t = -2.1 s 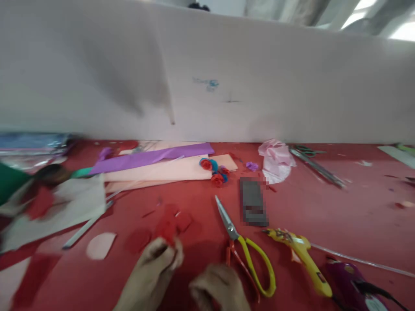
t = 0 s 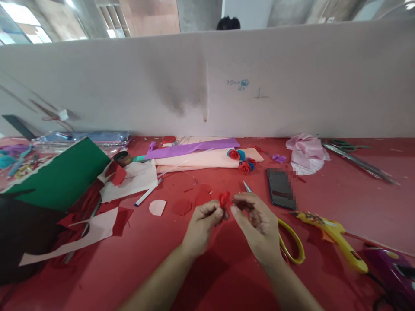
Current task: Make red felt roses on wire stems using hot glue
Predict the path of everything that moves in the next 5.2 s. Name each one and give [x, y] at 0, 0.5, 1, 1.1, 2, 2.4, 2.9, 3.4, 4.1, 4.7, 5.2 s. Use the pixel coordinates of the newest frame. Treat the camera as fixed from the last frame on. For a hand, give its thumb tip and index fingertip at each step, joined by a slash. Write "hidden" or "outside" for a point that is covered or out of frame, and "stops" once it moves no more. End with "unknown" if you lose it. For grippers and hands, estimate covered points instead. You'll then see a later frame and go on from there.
red felt rose on wire stem: [224, 200] [229, 201] [230, 202] [229, 203] [227, 203] [236, 210] [237, 212] [215, 194] [203, 184] [196, 190] [196, 185]
yellow hot glue gun: [330, 233] [330, 233] [330, 233] [330, 233] [330, 233] [330, 233] [330, 233] [330, 233] [330, 233] [329, 232] [355, 226]
left hand: [226, 209]/[227, 220] [229, 210]/[228, 224] [229, 213]/[231, 223] [229, 212]/[231, 221] [228, 212]/[232, 219] [232, 217]/[234, 227] [234, 219]/[236, 228] [214, 199]/[218, 199] [211, 198]/[211, 200] [206, 210]/[206, 207] [201, 208]/[200, 205]
right hand: [235, 208]/[234, 200] [237, 204]/[235, 204] [239, 203]/[234, 206] [238, 204]/[233, 206] [237, 206]/[235, 204] [239, 207]/[239, 214] [237, 205]/[237, 212] [231, 203]/[230, 209] [353, 267]/[345, 262] [342, 247]/[340, 237] [360, 235]/[344, 229]

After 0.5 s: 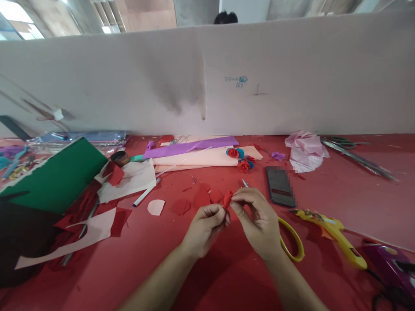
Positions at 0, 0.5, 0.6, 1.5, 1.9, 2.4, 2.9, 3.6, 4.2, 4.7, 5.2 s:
red felt rose on wire stem: [227, 200] [228, 201] [227, 202] [225, 202] [234, 209] [236, 211] [213, 193] [201, 183] [194, 189] [194, 184] [191, 183]
yellow hot glue gun: [329, 230] [329, 230] [329, 230] [329, 230] [329, 230] [329, 230] [329, 230] [329, 230] [328, 229] [354, 224] [386, 227]
left hand: [227, 209]/[227, 223] [228, 212]/[229, 222] [227, 211]/[229, 220] [226, 211]/[230, 218] [231, 216]/[233, 226] [232, 218]/[235, 227] [212, 199]/[217, 198] [209, 197]/[209, 199] [204, 210]/[204, 206] [199, 208]/[198, 205] [197, 205]/[196, 204]
right hand: [235, 202]/[233, 202] [237, 202]/[233, 205] [236, 203]/[232, 205] [236, 205]/[233, 203] [237, 206]/[238, 213] [236, 204]/[236, 211] [230, 202]/[228, 208] [352, 264]/[343, 259] [340, 243]/[338, 234] [360, 232]/[343, 227] [333, 226]/[325, 229]

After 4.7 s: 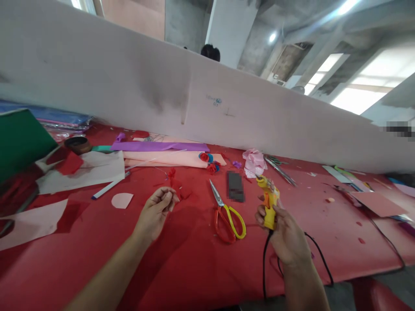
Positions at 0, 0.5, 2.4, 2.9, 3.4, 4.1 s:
red felt rose on wire stem: [172, 175] [169, 174] hidden hidden [154, 182] [170, 175]
yellow hot glue gun: [269, 199] [278, 195] [228, 211] [230, 206] [232, 197] [231, 192]
right hand: [272, 205]/[265, 204] [259, 200]/[256, 204] [207, 195]/[206, 198] [218, 202]/[215, 201] [226, 201]/[222, 204] [222, 195]/[220, 198]

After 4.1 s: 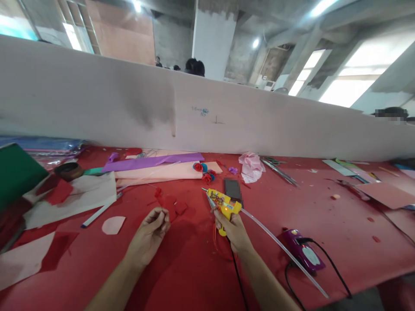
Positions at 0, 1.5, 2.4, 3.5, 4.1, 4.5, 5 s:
red felt rose on wire stem: [158, 194] [163, 195] [166, 196] stops
yellow hot glue gun: [224, 205] [183, 224] [185, 225] [186, 225] stops
left hand: [165, 214]/[163, 214] [164, 214]/[166, 216] [165, 214]/[168, 217] stops
right hand: [215, 209]/[214, 211] [184, 228]/[185, 226] [186, 228]/[188, 227] [187, 229]/[188, 228] [187, 230]/[188, 227] [191, 229]/[192, 229] [190, 230]/[190, 230]

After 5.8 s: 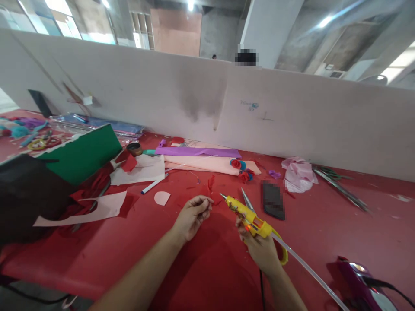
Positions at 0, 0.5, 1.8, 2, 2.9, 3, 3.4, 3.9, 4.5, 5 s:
red felt rose on wire stem: [211, 183] [207, 179] [176, 166] [187, 168] [218, 186] [218, 186] [218, 186] [219, 189] [219, 189] [207, 179]
yellow hot glue gun: [250, 219] [310, 239] [318, 231] stops
red felt petal: hidden [221, 199] [218, 202] [217, 201] [202, 193] [203, 193] [202, 193] [212, 193] [212, 198] [203, 185]
left hand: [211, 201]/[212, 203] [208, 200]/[207, 199] [182, 183]/[182, 183] [191, 188]/[191, 189] [210, 202]/[213, 206] [210, 202]/[213, 206] [210, 202]/[213, 206] [212, 204]/[213, 208] [213, 206]/[214, 208] [207, 197]/[207, 197]
right hand: [240, 225]/[236, 227] [310, 247]/[311, 245] [230, 203]/[229, 203] [231, 201]/[231, 202] [221, 192]/[219, 193] [221, 192]/[220, 193] [218, 191]/[227, 188] [216, 199]/[228, 196] [213, 198]/[224, 195] [208, 197]/[212, 190]

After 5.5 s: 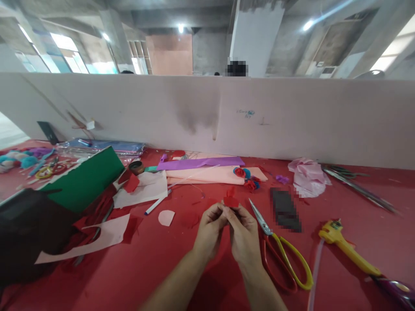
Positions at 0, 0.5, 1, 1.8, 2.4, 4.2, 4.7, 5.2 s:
red felt rose on wire stem: [230, 195] [223, 197] [223, 200] [225, 203] [227, 205] [227, 201] [223, 194] [221, 194]
yellow hot glue gun: [340, 241] [340, 241] [340, 241] [340, 241] [340, 241] [341, 242] [339, 238] [381, 229]
left hand: [232, 216]/[227, 215] [221, 210]/[225, 217] [222, 211]/[221, 220] [222, 212]/[222, 220] [223, 213]/[223, 220] [224, 213]/[221, 207] [220, 210]/[219, 210] [220, 211]/[219, 206]
right hand: [225, 210]/[225, 208] [220, 216]/[225, 207] [227, 212]/[227, 209] unknown

